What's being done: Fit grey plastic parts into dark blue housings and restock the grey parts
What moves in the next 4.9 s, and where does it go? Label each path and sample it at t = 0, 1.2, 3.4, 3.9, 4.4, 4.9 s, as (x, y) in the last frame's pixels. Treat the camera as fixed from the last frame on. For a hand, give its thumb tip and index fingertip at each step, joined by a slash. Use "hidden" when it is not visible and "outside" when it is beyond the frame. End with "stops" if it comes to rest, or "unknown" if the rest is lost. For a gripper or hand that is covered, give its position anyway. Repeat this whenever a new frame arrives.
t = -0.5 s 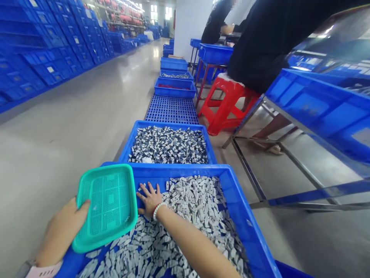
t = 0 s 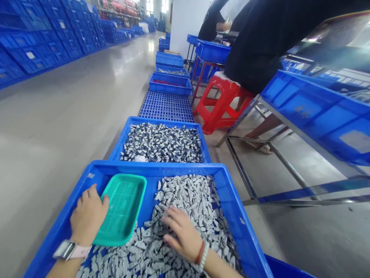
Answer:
green plastic basket: (120, 208) (121, 199) stops
bunch of grey plastic parts: hidden (112, 212) (129, 219) (129, 219) (119, 217) (119, 202)
left hand: (108, 192)/(98, 186) (104, 193)/(107, 190) (119, 248)/(113, 241) (129, 241)/(126, 237) (111, 207)/(117, 205) (125, 220)/(119, 215)
right hand: (166, 235)/(163, 217) (122, 199)/(123, 189) (177, 203)/(177, 198) (149, 241)/(149, 237) (133, 203)/(126, 201) (170, 196)/(171, 191)

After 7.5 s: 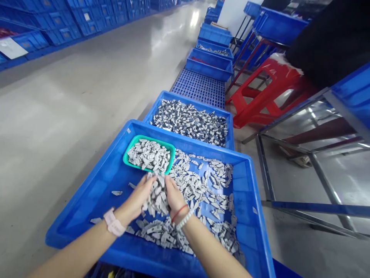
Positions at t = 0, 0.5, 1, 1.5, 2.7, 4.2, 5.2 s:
left hand: (156, 174)/(158, 173) (132, 176)/(131, 174) (160, 184)/(158, 180) (154, 183)/(156, 183) (142, 147)/(144, 141) unknown
right hand: (166, 174)/(160, 175) (202, 178)/(203, 175) (179, 185)/(176, 181) (165, 186)/(162, 183) (168, 148)/(167, 150) unknown

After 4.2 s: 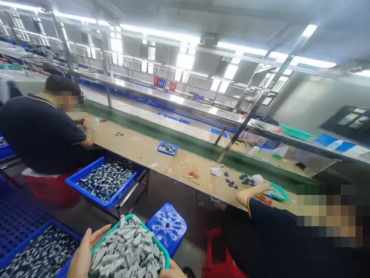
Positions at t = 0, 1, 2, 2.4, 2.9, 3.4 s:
green plastic basket: (131, 253) (199, 153) (199, 152) (198, 158) (199, 159) (201, 155)
bunch of grey plastic parts: (128, 252) (199, 151) (199, 157) (198, 162) stops
left hand: (94, 225)/(112, 225) (189, 147)/(187, 147) (187, 149)/(187, 150) (186, 152)/(185, 153) (187, 155)/(185, 154) (182, 157)/(180, 156)

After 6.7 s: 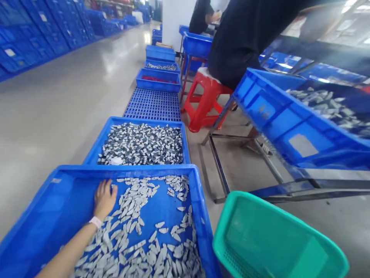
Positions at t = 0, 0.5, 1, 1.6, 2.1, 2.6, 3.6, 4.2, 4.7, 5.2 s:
green plastic basket: hidden hidden hidden (193, 176) (126, 196) (116, 200) stops
bunch of grey plastic parts: hidden hidden hidden hidden hidden hidden (111, 224) (114, 203) stops
handful of grey plastic parts: hidden hidden hidden hidden hidden hidden hidden hidden (129, 265) (116, 267)
left hand: (114, 187)/(109, 180) (176, 193)/(176, 190) (181, 211)/(183, 203) (182, 192)/(182, 184) unknown

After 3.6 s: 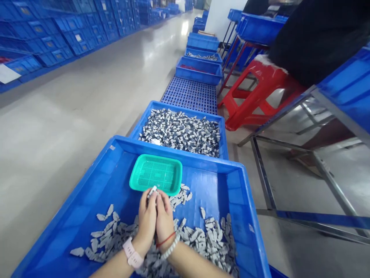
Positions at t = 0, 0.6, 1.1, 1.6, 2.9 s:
bunch of grey plastic parts: (153, 195) (157, 176) stops
left hand: (156, 189)/(156, 187) (120, 220)/(121, 216) (153, 226)/(149, 220) unknown
right hand: (159, 193)/(155, 189) (215, 229)/(216, 222) (183, 223)/(180, 223) (166, 206)/(154, 211) (174, 206)/(173, 200)

